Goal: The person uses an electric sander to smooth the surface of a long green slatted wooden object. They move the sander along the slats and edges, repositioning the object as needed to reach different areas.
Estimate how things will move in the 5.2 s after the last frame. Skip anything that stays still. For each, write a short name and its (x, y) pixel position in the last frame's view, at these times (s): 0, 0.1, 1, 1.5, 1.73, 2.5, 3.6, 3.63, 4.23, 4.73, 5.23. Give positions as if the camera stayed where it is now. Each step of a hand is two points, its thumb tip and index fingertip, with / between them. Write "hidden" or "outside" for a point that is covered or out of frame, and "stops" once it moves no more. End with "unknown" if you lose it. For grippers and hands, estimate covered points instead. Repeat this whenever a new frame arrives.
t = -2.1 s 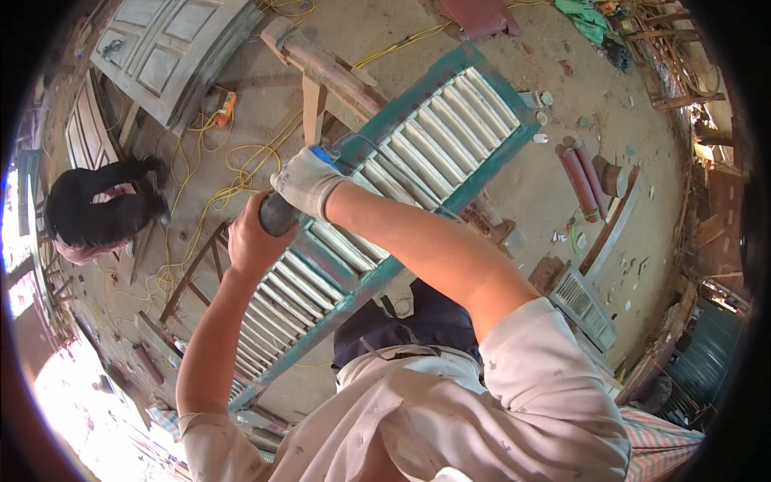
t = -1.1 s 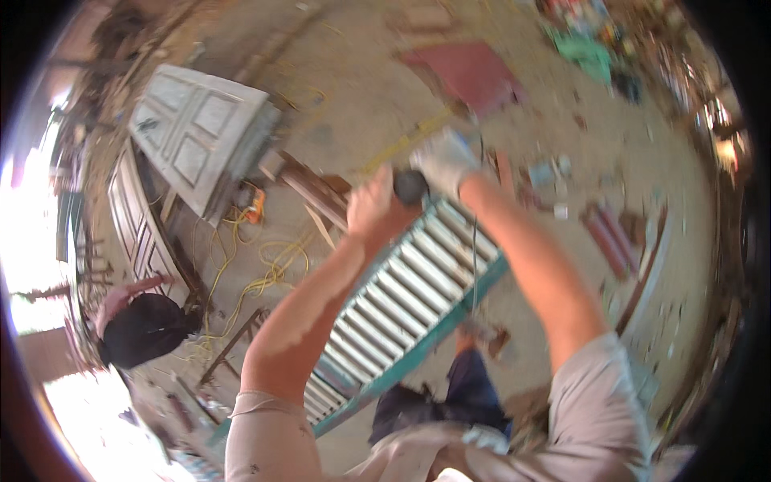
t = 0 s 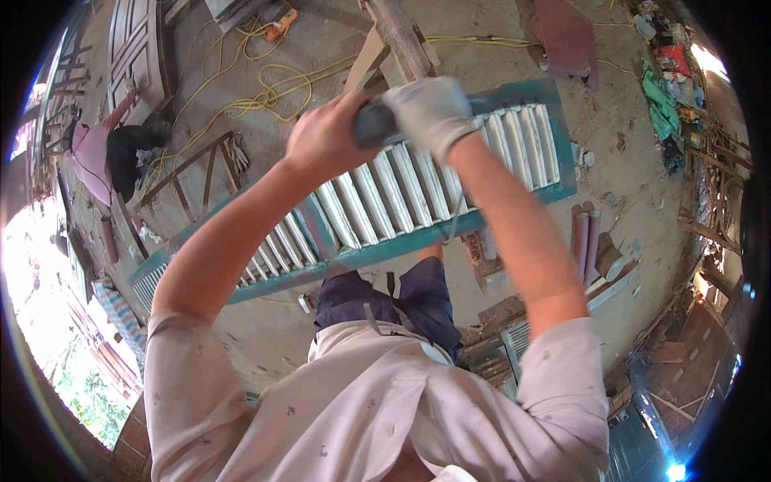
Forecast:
grey and blue electric sander: (379, 123) (431, 103) (271, 177) (439, 97) (488, 77) (337, 141) (589, 160) (587, 166) (584, 137) (575, 125) (593, 176)
left hand: (376, 144)/(369, 102) (422, 120)/(415, 84) (274, 194)/(263, 156) (434, 112)/(429, 74) (479, 88)/(471, 60) (338, 160)/(326, 119) (578, 154)/(598, 136) (578, 159)/(598, 144) (570, 120)/(593, 109) (572, 139)/(593, 122) (584, 158)/(605, 141)
right hand: (397, 105)/(396, 108) (443, 89)/(441, 88) (286, 167)/(289, 164) (455, 83)/(452, 83) (496, 75)/(500, 74) (347, 125)/(349, 126) (575, 170)/(589, 173) (573, 177)/(586, 179) (567, 147)/(579, 154) (566, 147)/(576, 153) (579, 176)/(611, 153)

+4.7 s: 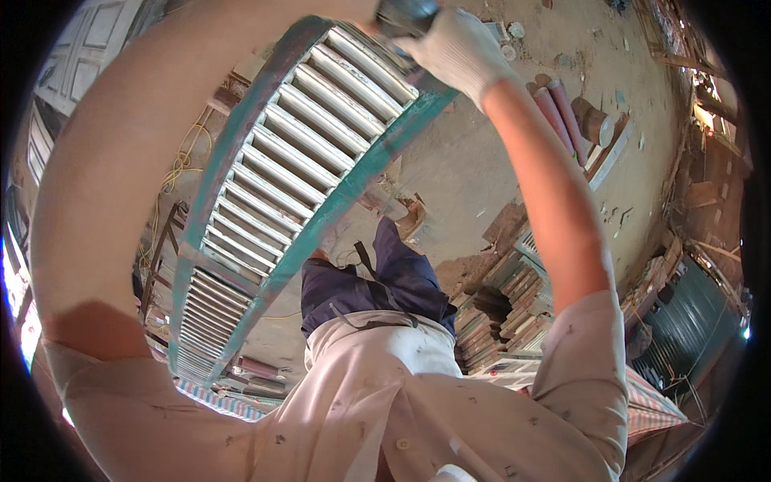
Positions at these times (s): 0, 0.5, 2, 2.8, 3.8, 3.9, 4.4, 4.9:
grey and blue electric sander: (405, 19) (468, 68) (468, 67) (439, 39) (391, 6) (363, 65) (302, 294) (291, 304)
left hand: (402, 41)/(420, 0) (441, 52)/(460, 12) (278, 208)/(234, 203) (277, 207)/(238, 203) (282, 184)/(242, 181) (272, 190)/(237, 190) (279, 297)/(281, 292) (307, 321)/(271, 304)
right hand: (412, 52)/(441, 49) (442, 80)/(482, 23) (464, 84)/(495, 29) (441, 58)/(459, 5) (370, 2)/outside (353, 73)/outside (334, 295)/(291, 270) (311, 306)/(293, 282)

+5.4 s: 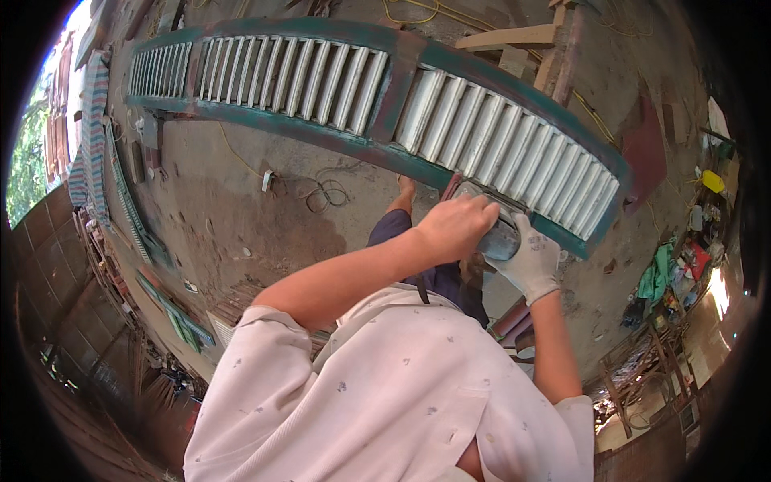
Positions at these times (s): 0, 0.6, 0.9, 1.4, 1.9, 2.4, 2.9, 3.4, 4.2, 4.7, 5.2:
grey and blue electric sander: (492, 228) (348, 171) (376, 181) (408, 194) (530, 245) (499, 233) (490, 230) (574, 267) (445, 211) (414, 195) (514, 238)
left hand: (467, 233)/(482, 216) (326, 186)/(343, 146) (349, 194)/(366, 158) (382, 210)/(403, 172) (505, 256)/(524, 228) (472, 241)/(494, 214) (466, 245)/(487, 208) (556, 267)/(564, 258) (421, 224)/(442, 185) (398, 216)/(417, 174) (491, 246)/(507, 219)
right hand: (483, 251)/(509, 225) (355, 192)/(377, 172) (378, 203)/(401, 183) (411, 219)/(433, 196) (533, 264)/(547, 245) (504, 256)/(519, 237) (500, 248)/(512, 231) (571, 284)/(584, 261) (451, 231)/(472, 213) (420, 222)/(442, 201) (517, 258)/(534, 234)

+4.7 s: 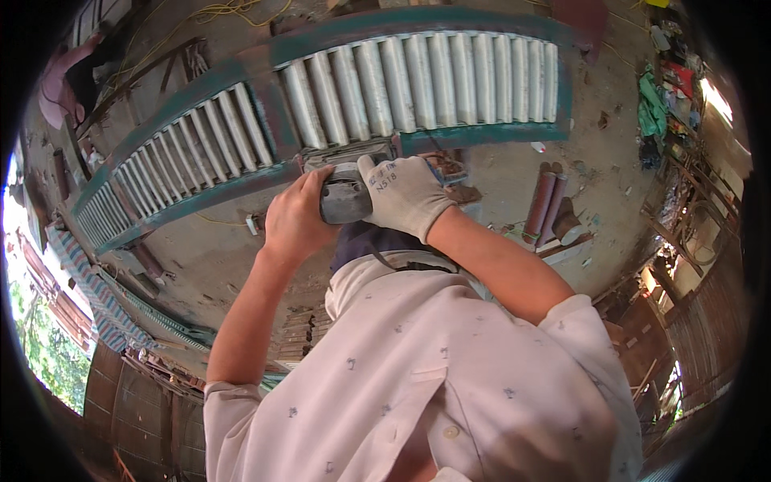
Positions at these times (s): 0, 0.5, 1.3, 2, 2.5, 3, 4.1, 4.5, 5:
grey and blue electric sander: (345, 188) (468, 165) (405, 179) (504, 165) (539, 162) (486, 171) (513, 160) (587, 161) (568, 200)
left hand: (343, 215)/(334, 168) (449, 188)/(449, 151) (396, 203)/(397, 157) (488, 187)/(493, 150) (525, 182)/(529, 150) (476, 190)/(479, 148) (505, 184)/(503, 142) (553, 171)/(567, 133) (432, 175)/(445, 132)
right hand: (367, 206)/(376, 175) (484, 182)/(489, 148) (433, 183)/(434, 168) (520, 184)/(521, 157) (552, 176)/(553, 153) (506, 184)/(511, 166) (531, 167)/(532, 151) (592, 185)/(602, 163) (566, 221)/(571, 211)

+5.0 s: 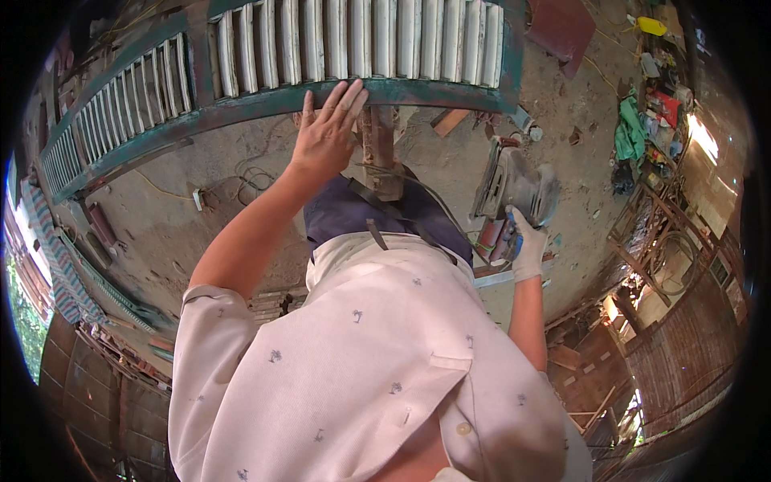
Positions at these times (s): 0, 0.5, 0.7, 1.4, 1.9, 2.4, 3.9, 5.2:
grey and blue electric sander: (516, 189) (532, 174) (528, 161) (422, 123) (218, 140) (399, 118) (420, 125) (495, 135)
left hand: (352, 142)/(366, 91) (398, 139)/(411, 96) (383, 142)/(393, 97) (214, 169)/(181, 144) (216, 171)/(200, 123) (379, 149)/(377, 103) (405, 149)/(411, 99) (369, 152)/(382, 110)
right hand: (511, 211)/(520, 203) (526, 197)/(530, 193) (522, 187)/(530, 180) (451, 154)/(452, 107) (253, 130)/(250, 113) (440, 131)/(412, 90) (455, 151)/(438, 98) (513, 174)/(525, 144)

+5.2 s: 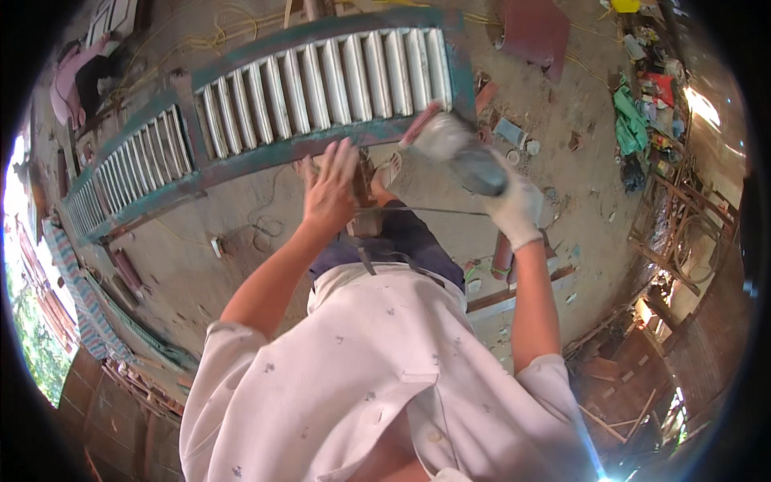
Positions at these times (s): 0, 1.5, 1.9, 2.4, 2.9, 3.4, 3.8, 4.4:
grey and blue electric sander: (458, 153) (215, 184) (180, 197) (328, 148) (419, 140) (390, 160) (407, 193) (405, 198)
left hand: (348, 189)/(351, 149) (194, 198)/(190, 180) (157, 203)/(161, 193) (297, 161)/(297, 142) (243, 243)/(242, 245) (198, 184)/(209, 186) (171, 171)/(183, 167) (170, 171)/(180, 166)
right hand: (483, 188)/(489, 156) (246, 178)/(242, 163) (203, 191)/(201, 171) (373, 144)/(353, 125) (460, 161)/(449, 123) (403, 181)/(420, 164) (416, 227)/(419, 238) (407, 236)/(409, 237)

